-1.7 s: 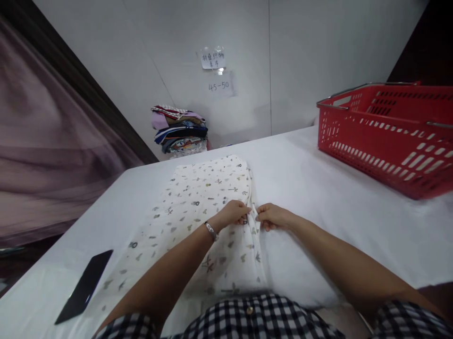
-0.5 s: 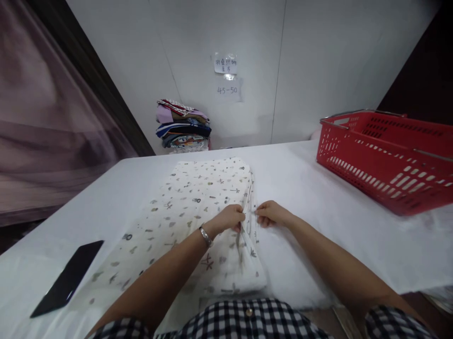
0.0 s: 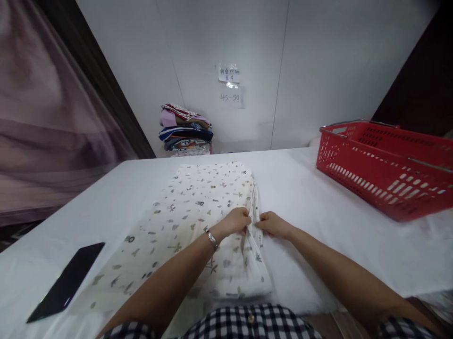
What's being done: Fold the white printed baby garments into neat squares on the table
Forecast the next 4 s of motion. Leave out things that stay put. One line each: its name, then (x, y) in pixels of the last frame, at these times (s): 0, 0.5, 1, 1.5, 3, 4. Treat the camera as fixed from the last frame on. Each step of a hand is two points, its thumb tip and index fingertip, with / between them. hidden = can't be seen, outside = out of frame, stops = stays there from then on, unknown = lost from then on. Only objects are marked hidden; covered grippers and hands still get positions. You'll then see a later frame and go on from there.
left hand: (248, 223)/(249, 221) (257, 222)/(256, 221) (256, 233)/(257, 225) (255, 236)/(255, 210) (280, 306)/(276, 291) (263, 237)/(265, 232)
right hand: (256, 226)/(263, 227) (259, 222)/(263, 225) (255, 217)/(262, 224) (254, 219)/(260, 225) (258, 224)/(261, 225) (258, 228)/(259, 227)

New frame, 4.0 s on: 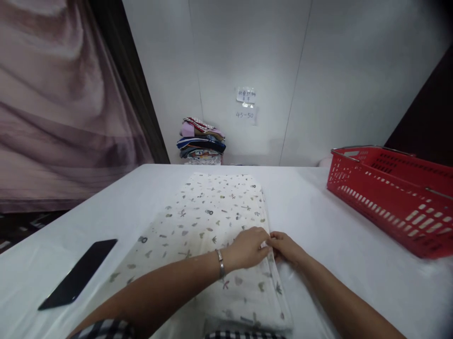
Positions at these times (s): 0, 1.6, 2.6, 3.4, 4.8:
left hand: (273, 254)/(274, 248) (269, 256)/(269, 253) (264, 248)/(266, 247) (262, 247)/(265, 247) (266, 248)/(266, 248)
right hand: (266, 244)/(267, 243) (257, 184)/(260, 174) (258, 185)/(255, 184) (258, 184)/(260, 184) (258, 178)/(260, 179)

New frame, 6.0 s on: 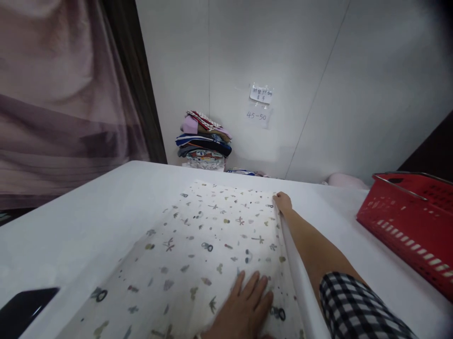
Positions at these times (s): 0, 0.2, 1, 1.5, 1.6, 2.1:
white printed baby cloth: (204, 269) (203, 270) (202, 273) (205, 281) (205, 283) (211, 294)
left hand: (266, 334)/(274, 295) (264, 322)/(275, 296) outside/(276, 297) outside/(277, 293) (273, 338)/(276, 295) (278, 338)/(277, 295)
right hand: (275, 196)/(275, 197) (274, 197)/(275, 198) (255, 231)/(261, 217) (268, 336)/(266, 284) outside/(267, 298) outside

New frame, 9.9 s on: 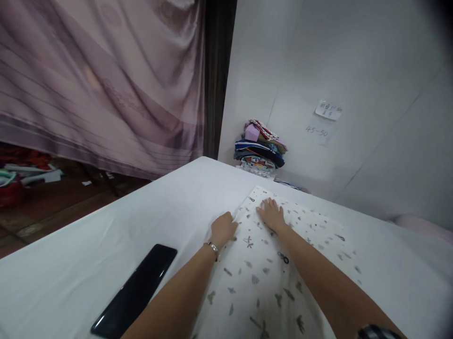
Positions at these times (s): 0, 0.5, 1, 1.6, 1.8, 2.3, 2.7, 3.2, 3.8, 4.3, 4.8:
right hand: (259, 208)/(266, 202) (277, 209)/(282, 202) (292, 226)/(298, 218) (300, 234)/(306, 227) (297, 239)/(302, 230) (297, 240)/(302, 230) (298, 240)/(302, 231) (298, 240)/(302, 231) (263, 222)/(267, 212) (248, 211)/(254, 204) (255, 207)/(262, 200)

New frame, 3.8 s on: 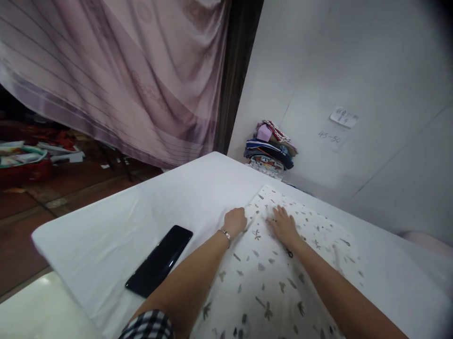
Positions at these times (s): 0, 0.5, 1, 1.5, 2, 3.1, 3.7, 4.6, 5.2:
white printed baby cloth: (281, 269) (280, 266) (277, 266) (274, 262) (275, 261) (274, 261) (274, 260) (275, 260) (277, 266)
left hand: (244, 219)/(243, 218) (245, 219)/(243, 215) (239, 214)/(236, 213) (236, 214)/(233, 213) (239, 215)/(235, 214) (240, 212)/(234, 214) (242, 211)/(234, 215) (243, 211)/(235, 212) (241, 224)/(230, 223)
right hand: (270, 218)/(274, 209) (256, 207)/(262, 201) (263, 203)/(269, 198) (256, 196)/(263, 190) (257, 195)/(263, 190) (295, 216)/(299, 210) (321, 225)/(329, 221) (323, 264)/(328, 251) (335, 327)/(330, 294)

